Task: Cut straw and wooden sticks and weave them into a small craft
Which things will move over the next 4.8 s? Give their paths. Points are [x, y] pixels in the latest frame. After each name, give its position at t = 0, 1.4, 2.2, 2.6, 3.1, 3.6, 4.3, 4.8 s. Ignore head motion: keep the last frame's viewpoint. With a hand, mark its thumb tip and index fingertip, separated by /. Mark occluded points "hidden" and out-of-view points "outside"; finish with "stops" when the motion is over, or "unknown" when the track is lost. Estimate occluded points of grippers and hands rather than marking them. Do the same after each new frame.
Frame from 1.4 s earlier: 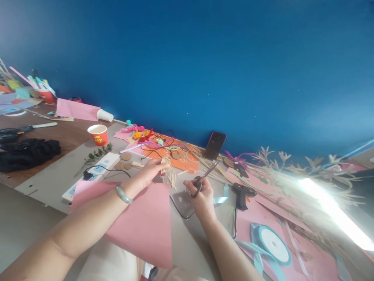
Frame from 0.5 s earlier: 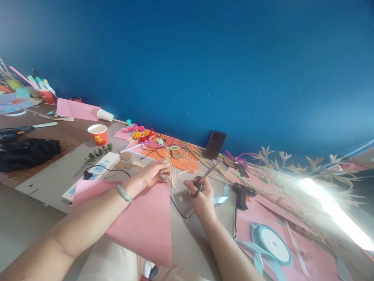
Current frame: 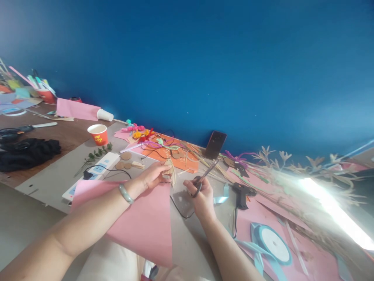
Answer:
black-handled scissors: [204, 176] [210, 178] [211, 178] [201, 178] [192, 173] [180, 170] [180, 173] [218, 170]
small bunch of straw strips: [171, 172] [171, 171] [170, 170] [171, 170] [167, 167] [164, 164] stops
left hand: [171, 167]/[168, 168] [171, 166]/[167, 167] [169, 164]/[166, 165] [170, 165]/[166, 166] [167, 161]/[163, 163] [165, 159]/[161, 161] stops
right hand: [186, 182]/[195, 183] [193, 177]/[201, 180] [194, 177]/[202, 180] [190, 180]/[196, 180] [189, 181]/[193, 178] [183, 178]/[184, 175] [175, 179]/[180, 176] [204, 169]/[211, 170]

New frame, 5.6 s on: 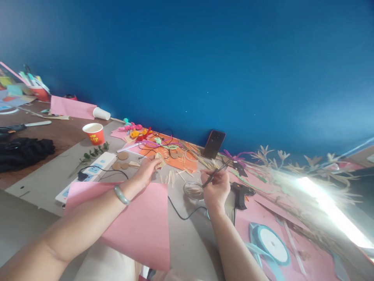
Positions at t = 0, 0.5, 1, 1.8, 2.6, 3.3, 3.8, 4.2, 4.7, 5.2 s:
black-handled scissors: [214, 174] [209, 173] [207, 174] [187, 175] [181, 186] [193, 175] [197, 173] [203, 172] [182, 184] [179, 186]
small bunch of straw strips: [161, 162] [161, 161] [162, 161] [163, 163] [167, 167] [177, 182] [176, 183] [175, 182] [168, 166] [169, 168]
left hand: [163, 159]/[161, 161] [164, 160]/[162, 162] [164, 160]/[162, 162] [166, 161]/[163, 164] [169, 162]/[165, 168] [180, 184]/[170, 186] [179, 183]/[172, 187] [179, 182]/[171, 186] [168, 162]/[162, 169] [170, 164]/[166, 170]
right hand: [203, 172]/[211, 173] [198, 173]/[206, 175] [197, 174]/[205, 174] [187, 185]/[190, 181] [176, 190]/[183, 193] [178, 182]/[187, 180] [181, 180]/[188, 179] [187, 176]/[195, 178] [175, 188]/[183, 189] [174, 192]/[181, 194]

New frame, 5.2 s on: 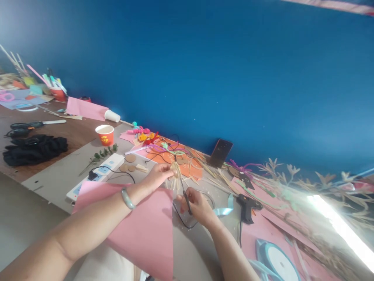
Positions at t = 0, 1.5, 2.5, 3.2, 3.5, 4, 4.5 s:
left hand: [177, 171]/[173, 176] [178, 178]/[173, 182] [173, 168]/[171, 172] [174, 173]/[172, 177] [174, 173]/[171, 178] [175, 178]/[173, 181] [175, 180]/[172, 181]

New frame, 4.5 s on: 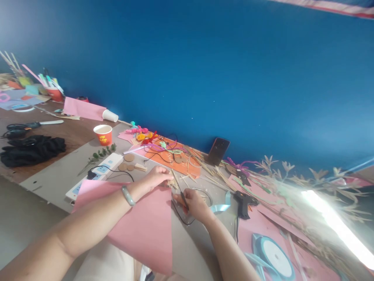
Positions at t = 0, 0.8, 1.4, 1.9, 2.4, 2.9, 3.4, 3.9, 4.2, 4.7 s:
left hand: [173, 178]/[171, 179] [172, 171]/[170, 173] [173, 173]/[170, 172] [173, 173]/[171, 174] [175, 177]/[173, 179] [174, 179]/[171, 181] [173, 177]/[171, 177] [172, 167]/[168, 167] [174, 171]/[170, 169] [173, 173]/[171, 172]

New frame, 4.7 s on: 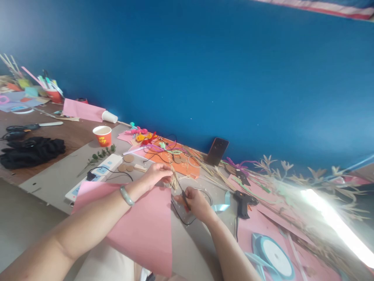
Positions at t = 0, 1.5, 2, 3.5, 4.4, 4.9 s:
black-handled scissors: [182, 192] [181, 194] [181, 194] [185, 189] [192, 184] [228, 174]
small bunch of straw strips: [174, 176] [174, 181] [174, 182] [160, 154] [182, 180] hidden
flat tan straw piece: [140, 167] [140, 167] [140, 167] [140, 167] [140, 167] [148, 167]
left hand: [173, 173]/[171, 172] [174, 180]/[172, 181] [174, 181]/[171, 182] [161, 154]/[158, 158] [181, 188]/[186, 190] [146, 167]/[148, 170]
right hand: [176, 196]/[187, 200] [176, 198]/[186, 205] [175, 199]/[186, 206] [180, 191]/[188, 197] [182, 185]/[189, 188] [221, 181]/[228, 182]

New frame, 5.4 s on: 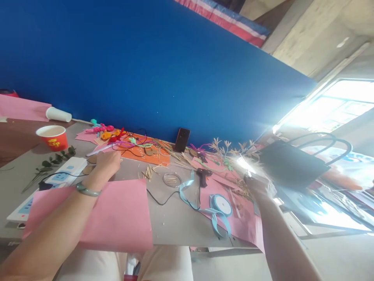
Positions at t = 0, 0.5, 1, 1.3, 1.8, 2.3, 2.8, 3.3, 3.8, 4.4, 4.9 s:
black-handled scissors: [250, 176] [169, 159] [161, 161] [162, 162] [159, 163] [158, 164] [160, 163] [158, 164] [161, 163] [160, 163] [157, 170]
flat tan straw piece: [129, 161] [140, 159] [145, 169] [147, 169] [147, 170] [145, 171] [144, 169] [142, 171] [142, 171] [142, 170] [134, 153]
left hand: [118, 162]/[118, 162] [144, 163]/[142, 162] [146, 165]/[144, 166] [147, 167]/[145, 167] [145, 169]/[143, 167] [144, 170]/[142, 171] [144, 169]/[143, 170] [147, 167]/[145, 170] [148, 165]/[146, 169] [149, 166]/[145, 166] [139, 153]/[130, 158]
right hand: [245, 174]/[249, 176] [159, 164]/[168, 162] [152, 166]/[158, 165] [154, 167]/[158, 165] [153, 170]/[155, 167] [151, 172]/[154, 169] [151, 170]/[156, 168] [147, 171]/[154, 169] [149, 169]/[157, 167] [149, 167]/[157, 167] [151, 174]/[160, 174]

